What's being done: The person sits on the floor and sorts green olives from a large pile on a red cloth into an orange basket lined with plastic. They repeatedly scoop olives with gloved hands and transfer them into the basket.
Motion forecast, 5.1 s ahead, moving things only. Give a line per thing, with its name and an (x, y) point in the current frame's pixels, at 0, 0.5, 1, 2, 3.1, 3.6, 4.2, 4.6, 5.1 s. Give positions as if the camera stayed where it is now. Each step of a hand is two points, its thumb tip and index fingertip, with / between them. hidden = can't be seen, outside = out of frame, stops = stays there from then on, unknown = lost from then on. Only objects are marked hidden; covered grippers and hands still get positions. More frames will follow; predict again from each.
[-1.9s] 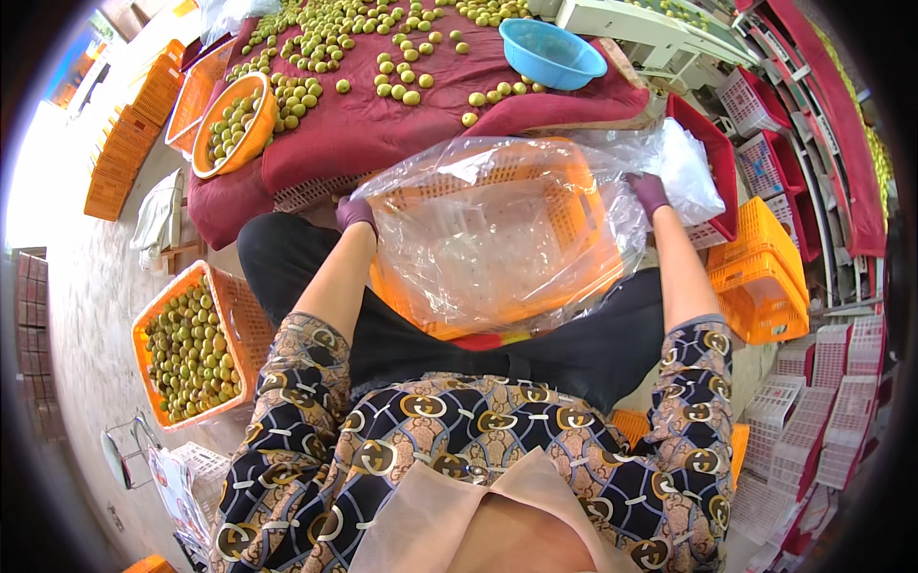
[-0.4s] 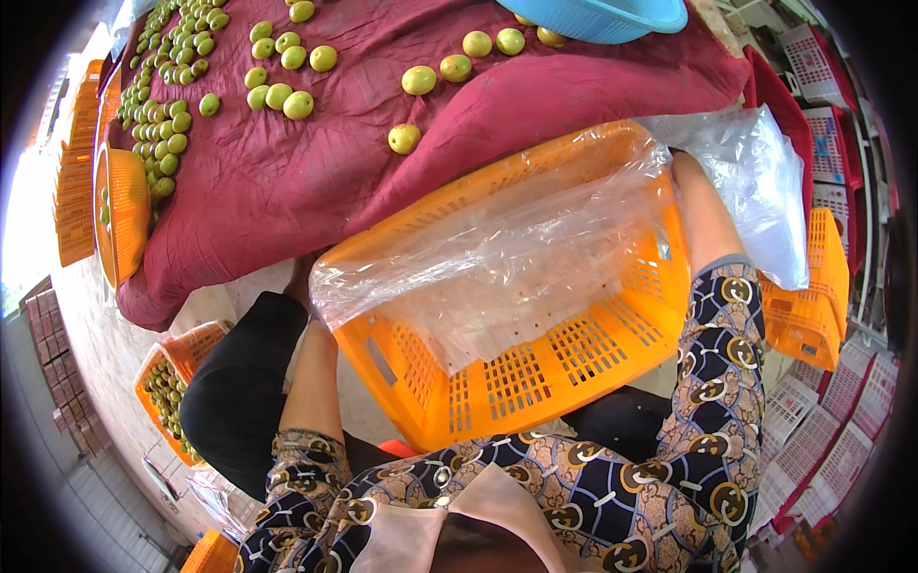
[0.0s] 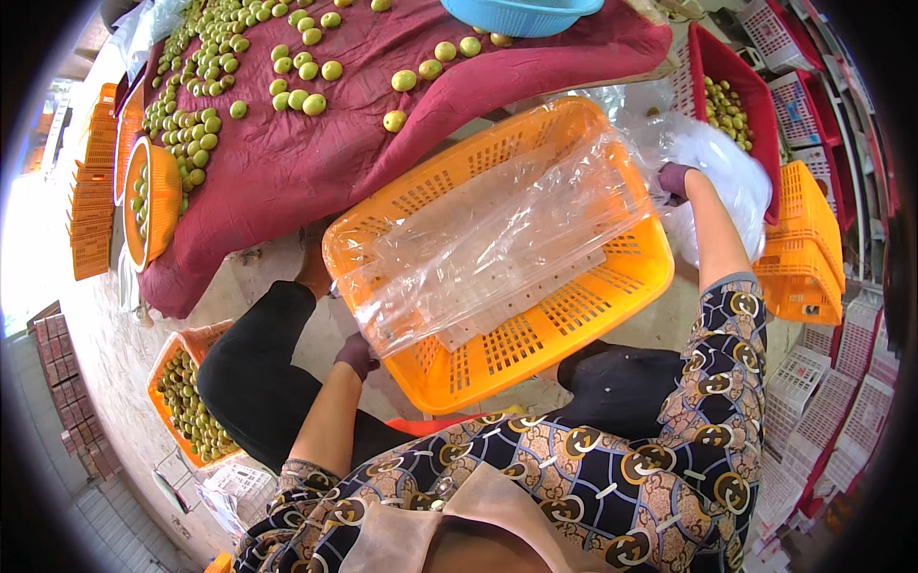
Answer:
orange plastic crate: (495, 261) (495, 261) (495, 261) (495, 261) (495, 261) (495, 261) (495, 261) (492, 262) (449, 261)
clear plastic liner bag: (495, 241) (520, 279) (505, 256) (507, 251) (494, 247) (492, 254) (493, 254) (495, 254) (447, 257)
left hand: (376, 327)/(383, 325) (423, 389)/(424, 379) (451, 388)/(449, 389) (344, 272)/(351, 273) (435, 293)/(440, 289) (432, 355)/(435, 306) (451, 298)/(453, 247) (428, 260)/(419, 236) (337, 281)/(330, 280)
right hand: (654, 181)/(653, 186) (702, 223)/(682, 230) (654, 268)/(657, 264) (622, 118)/(621, 118) (534, 284)/(516, 269) (563, 244)/(559, 219) (555, 250)/(533, 223) (632, 150)/(640, 128) (607, 232)/(606, 228)

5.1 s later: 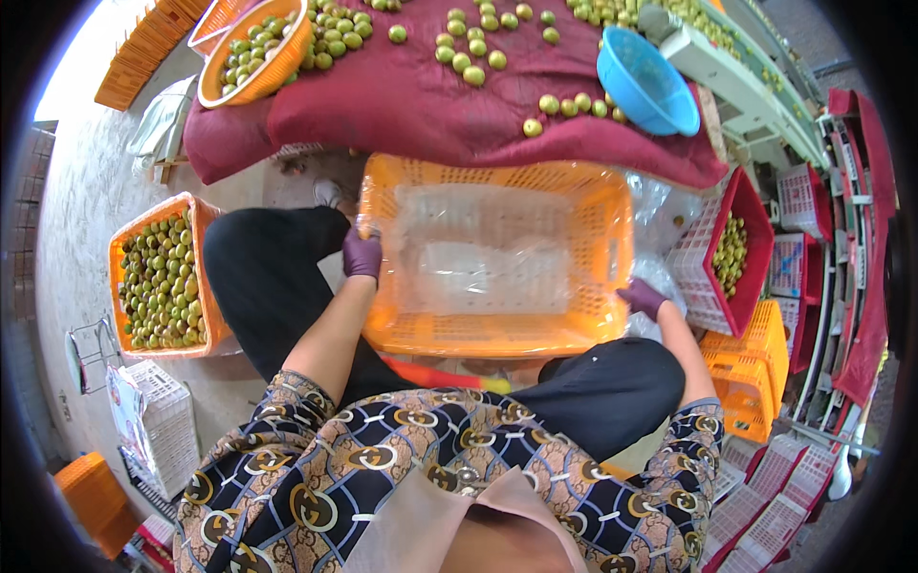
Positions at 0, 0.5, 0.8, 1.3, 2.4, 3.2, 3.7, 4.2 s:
orange plastic crate: (495, 258) (463, 220) (485, 217) stops
clear plastic liner bag: (491, 255) (461, 216) (485, 214) stops
pile of green olives: hidden outside outside outside outside (508, 8) outside outside
left hand: (377, 230)/(367, 226) (337, 171)/(322, 158) (451, 48)/(448, 27) outside outside stops
right hand: (616, 293)/(614, 291) (591, 255)/(607, 256) (560, 70)/(559, 71) (628, 35)/(632, 51) outside/(602, 4) outside outside outside

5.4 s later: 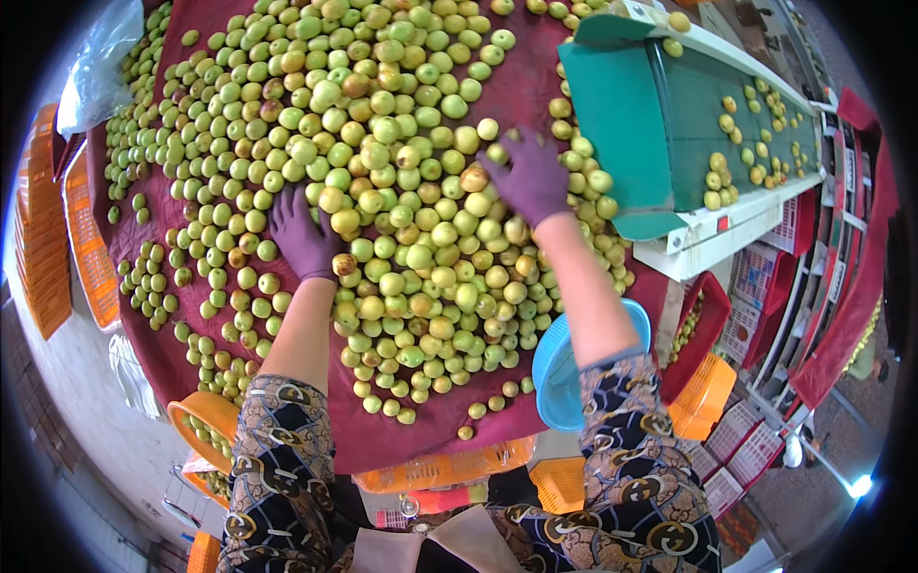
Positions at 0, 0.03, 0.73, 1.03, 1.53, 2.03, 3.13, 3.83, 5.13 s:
pile of green olives: (416, 208) (418, 210) (424, 239) (411, 232) (390, 172) (357, 180) (395, 318) (388, 354) (408, 357)
left hand: (325, 205)/(304, 183) (323, 204)/(304, 183) (326, 198)/(306, 181) (319, 201)/(300, 186) (333, 209)/(308, 184) (332, 212)/(290, 185) (351, 229)/(352, 208) (261, 96)/(262, 59) (339, 308)/(362, 278)
right hand: (485, 155)/(500, 132) (483, 177)/(499, 152) (549, 212)/(571, 205) (551, 200)/(580, 200) (544, 25)/(545, 10) (356, 45)/(352, 44) (424, 234)/(430, 215) (572, 186)/(588, 171) (551, 221)/(567, 192)

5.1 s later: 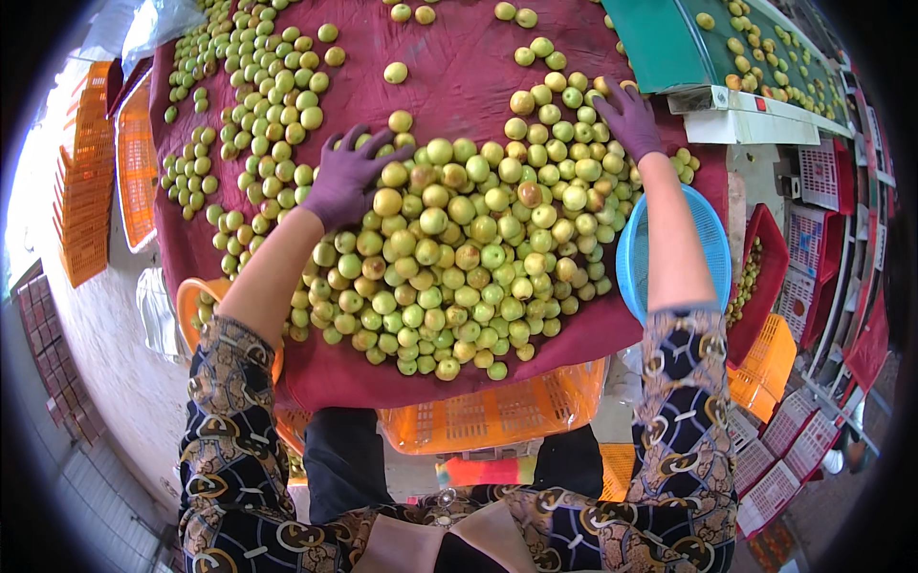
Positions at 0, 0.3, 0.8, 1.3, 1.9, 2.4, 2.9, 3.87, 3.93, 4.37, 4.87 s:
pile of green olives: (459, 244) (453, 246) (433, 294) (424, 328) stops
left hand: (385, 187)/(411, 147) (395, 177)/(401, 134) (403, 359)/(389, 340) (383, 426)/(373, 422) (380, 393)/(376, 374) (378, 392)/(376, 373) (360, 380)/(360, 367) (440, 364)/(451, 353) (427, 358)/(438, 347) (389, 338)/(388, 328) (471, 379)/(465, 358)
right hand: (594, 100)/(604, 77) (516, 145)/(525, 113) (504, 288)/(499, 271) (582, 287)/(575, 274) (538, 229)/(531, 208) (506, 200)/(508, 186) (474, 324)/(471, 327) (482, 356)/(467, 344) (482, 347)/(467, 334) (477, 305)/(473, 297) (469, 371)/(452, 341)

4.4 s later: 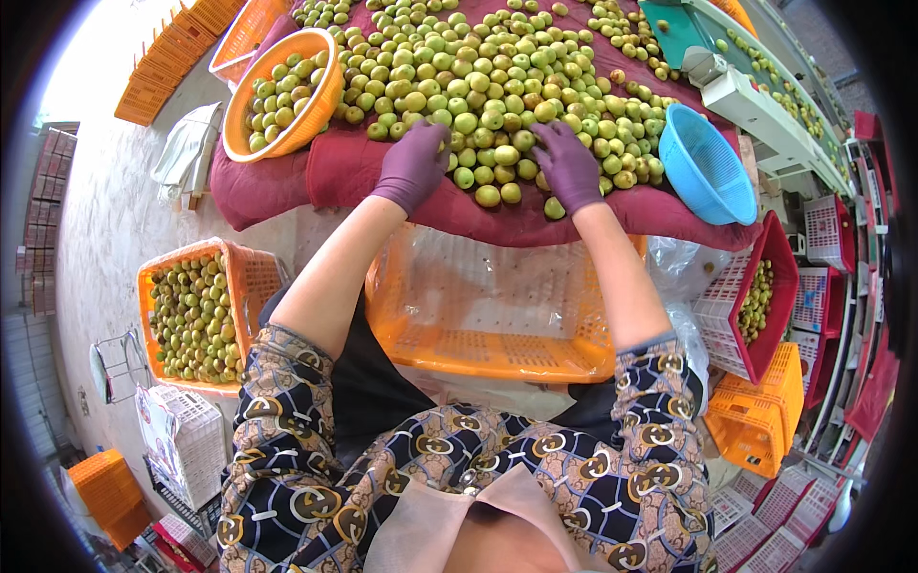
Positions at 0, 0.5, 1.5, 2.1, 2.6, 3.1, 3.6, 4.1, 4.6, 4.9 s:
left hand: (441, 152)/(445, 141) (522, 190)/(525, 156) (479, 173)/(477, 176) (454, 142)/(456, 137) (552, 192)/(582, 152) (476, 170)/(477, 150) (485, 216)/(499, 163) (480, 201)/(491, 163) (478, 197)/(484, 164) (476, 197)/(478, 162)
right hand: (539, 145)/(539, 132) (517, 196)/(507, 166) (500, 182)/(490, 170) (485, 165)/(498, 154) (589, 174)/(579, 149) (695, 165)/(681, 150) (570, 198)/(564, 171) (721, 159)/(694, 145) (603, 149)/(601, 145) (697, 207)/(686, 206)

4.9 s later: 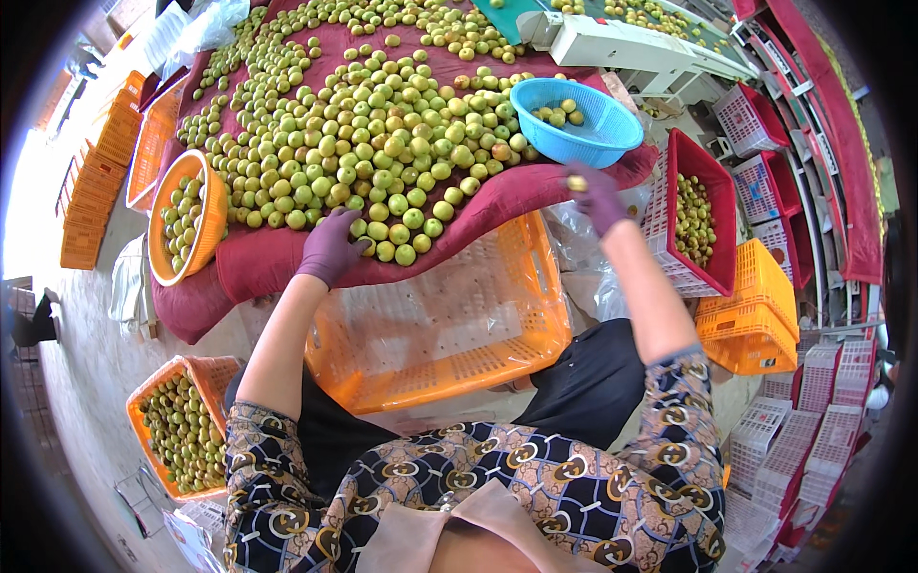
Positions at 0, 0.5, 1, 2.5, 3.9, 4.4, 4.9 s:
bunch of green olives: (397, 226) (400, 231) (408, 258) (430, 317) stops
bunch of green olives: hidden hidden hidden (396, 236) (416, 229) (411, 234) (425, 283)
left hand: (367, 245)/(359, 214) (365, 255)/(355, 222) (392, 274)/(397, 231) (370, 256)/(368, 209) (350, 240)/(350, 215) (365, 250)/(367, 218) (391, 291)/(407, 259)
right hand: (577, 164)/(568, 167) (491, 193)/(482, 176) (425, 266)/(424, 234) (410, 251)/(402, 213) (575, 112)/(573, 121) (444, 221)/(436, 186) (456, 205)/(449, 184)

